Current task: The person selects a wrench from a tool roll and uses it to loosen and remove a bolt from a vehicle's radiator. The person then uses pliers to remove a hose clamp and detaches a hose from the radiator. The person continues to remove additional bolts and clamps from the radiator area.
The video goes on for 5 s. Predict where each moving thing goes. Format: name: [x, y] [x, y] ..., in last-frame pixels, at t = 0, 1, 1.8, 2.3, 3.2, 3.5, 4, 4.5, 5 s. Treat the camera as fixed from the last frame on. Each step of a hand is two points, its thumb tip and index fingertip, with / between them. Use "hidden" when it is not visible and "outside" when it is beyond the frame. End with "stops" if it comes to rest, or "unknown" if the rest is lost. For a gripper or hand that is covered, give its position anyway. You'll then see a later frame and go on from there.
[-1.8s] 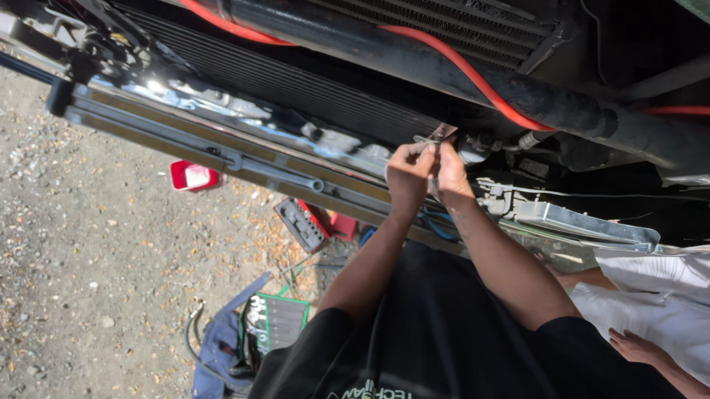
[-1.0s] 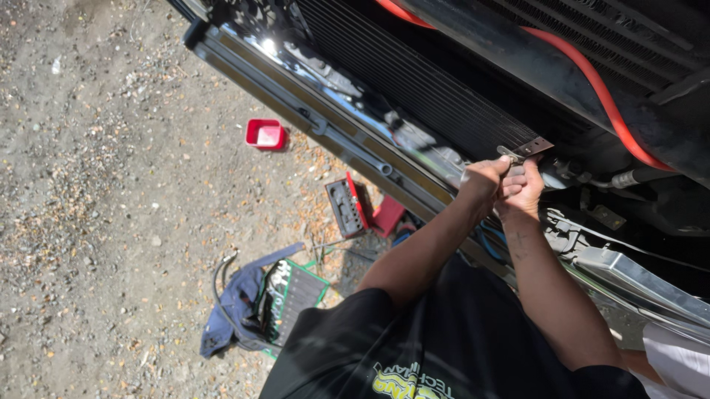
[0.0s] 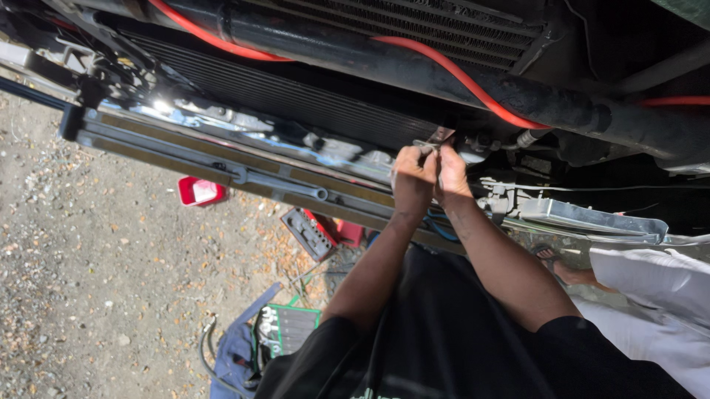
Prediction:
ratchet handle: hidden hidden hidden hidden hidden hidden [334, 270] [334, 270] [344, 290]
socket with black extension bar: hidden hidden hidden hidden hidden hidden [361, 254] [361, 254] [368, 277]
left hand: [432, 152]/[429, 151] [419, 156]/[418, 160] [426, 153]/[426, 167] [445, 144]/[439, 148] [315, 259]/[313, 257] [324, 312]/[321, 310] [346, 335]/[341, 331] [368, 317]/[364, 317] [357, 316]/[345, 308]
right hand: [446, 127]/[426, 125] [441, 128]/[423, 129] [443, 126]/[418, 130] [458, 124]/[424, 130] [439, 214]/[416, 212] [426, 265]/[412, 269] [398, 287]/[407, 289] [361, 283]/[364, 271] [363, 298]/[369, 290]

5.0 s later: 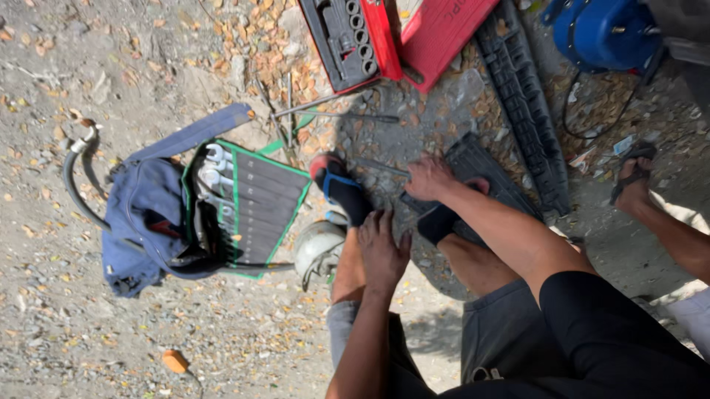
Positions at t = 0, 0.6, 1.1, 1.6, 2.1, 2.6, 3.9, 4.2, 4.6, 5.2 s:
ratchet handle: [386, 167] outside outside hidden hidden hidden hidden hidden hidden hidden
socket with black extension bar: [468, 178] [570, 357] outside outside outside outside outside outside outside outside
left hand: [412, 230]/[391, 207] outside/[538, 389] outside outside unknown
right hand: [406, 184]/[414, 172] [575, 345]/[536, 315] outside outside outside outside outside outside outside outside

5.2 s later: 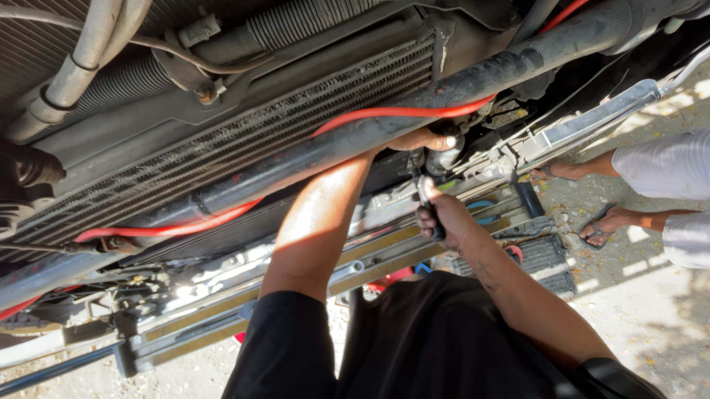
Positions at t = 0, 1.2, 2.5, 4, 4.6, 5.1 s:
socket with black extension bar: [427, 202] [425, 205] [424, 204] [426, 207] [456, 196] [430, 201]
left hand: [448, 141]/[445, 123] [452, 150]/[456, 126] [451, 146]/[447, 127] [451, 149]/[452, 132] [456, 147]/[455, 133] [452, 149]/[453, 141]
right hand: [423, 191]/[418, 204] [426, 176]/[416, 196] [421, 169]/[414, 180] [424, 174]/[419, 185] [450, 203]/[450, 211] [434, 211]/[441, 198]

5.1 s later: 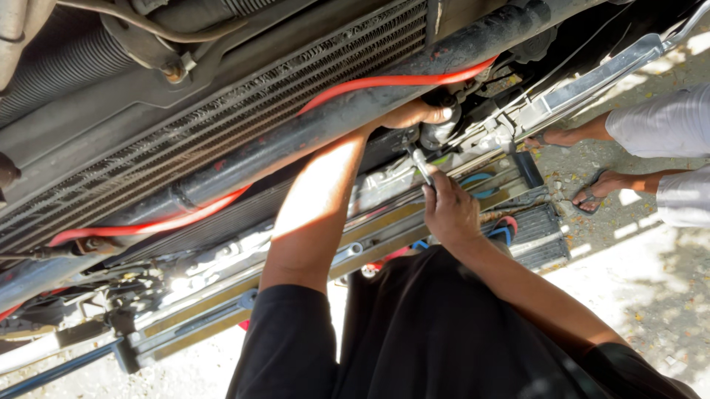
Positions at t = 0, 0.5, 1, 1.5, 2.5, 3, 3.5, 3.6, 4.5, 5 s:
socket with black extension bar: [426, 174] [427, 171] [413, 169] [411, 173] [415, 179] [414, 170] [420, 180] [421, 173] [414, 170] [420, 172]
left hand: [447, 117]/[447, 109] [449, 112]/[446, 91] [434, 117]/[418, 97] [428, 120]/[403, 103] [435, 116]/[410, 108] [438, 114]/[413, 105] [436, 113]/[419, 95] [436, 111]/[419, 93] [422, 196]/[436, 200] [406, 157]/[383, 139]
right hand: [430, 184]/[438, 169] [432, 172]/[417, 188] [420, 167]/[419, 182] [410, 170]/[398, 179] [405, 143]/[400, 165] [407, 140]/[410, 143] [409, 135]/[400, 150] [406, 130]/[398, 146] [408, 135]/[400, 152] [428, 183]/[427, 179]

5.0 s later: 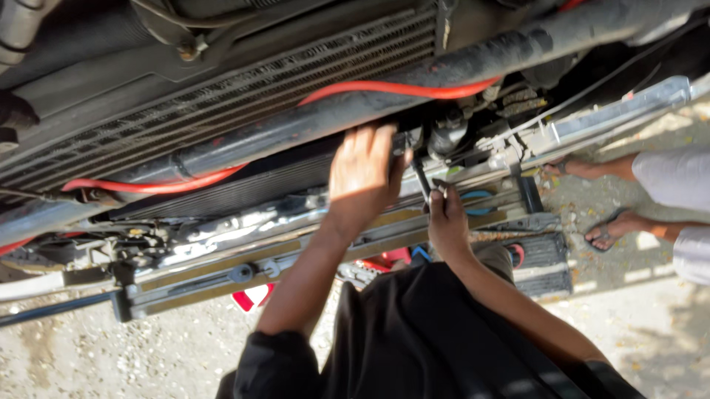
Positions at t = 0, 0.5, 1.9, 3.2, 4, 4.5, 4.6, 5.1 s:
left hand: [408, 166]/[389, 145] [436, 131]/[440, 88] [432, 135]/[430, 94] [437, 135]/[437, 96] [438, 138]/[440, 97] [436, 137]/[437, 96] [435, 138]/[435, 105] [433, 140]/[432, 110]
right hand: [430, 195]/[431, 192] [429, 191]/[427, 187] [424, 180]/[419, 183] [423, 182]/[421, 182] [417, 184]/[418, 185] [418, 183]/[415, 184] [422, 182]/[423, 180] [421, 183]/[423, 178]

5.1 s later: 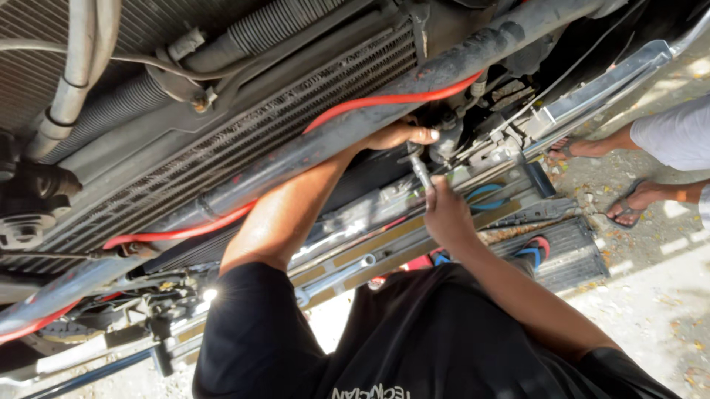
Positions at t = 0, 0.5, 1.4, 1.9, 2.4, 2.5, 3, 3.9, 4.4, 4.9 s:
socket with black extension bar: [425, 180] [421, 178] [429, 183] [430, 190] [465, 216] [497, 235] [543, 221] [536, 181] hidden hidden
left hand: [431, 141]/[425, 114] [431, 139]/[420, 100] [435, 139]/[424, 106] [435, 140]/[422, 119] [423, 165]/[413, 123] [415, 197]/[410, 178] [419, 184]/[411, 187] [404, 139]/[381, 132] [407, 124]/[380, 117] [412, 120]/[383, 110]
right hand: [428, 185]/[429, 181] [428, 182]/[421, 191] [427, 179]/[416, 195] [431, 181]/[424, 190] [474, 222]/[472, 232] [508, 242]/[506, 252] [554, 229]/[553, 232] [540, 187]/[535, 181] [438, 229]/[434, 217] [423, 230]/[412, 219]

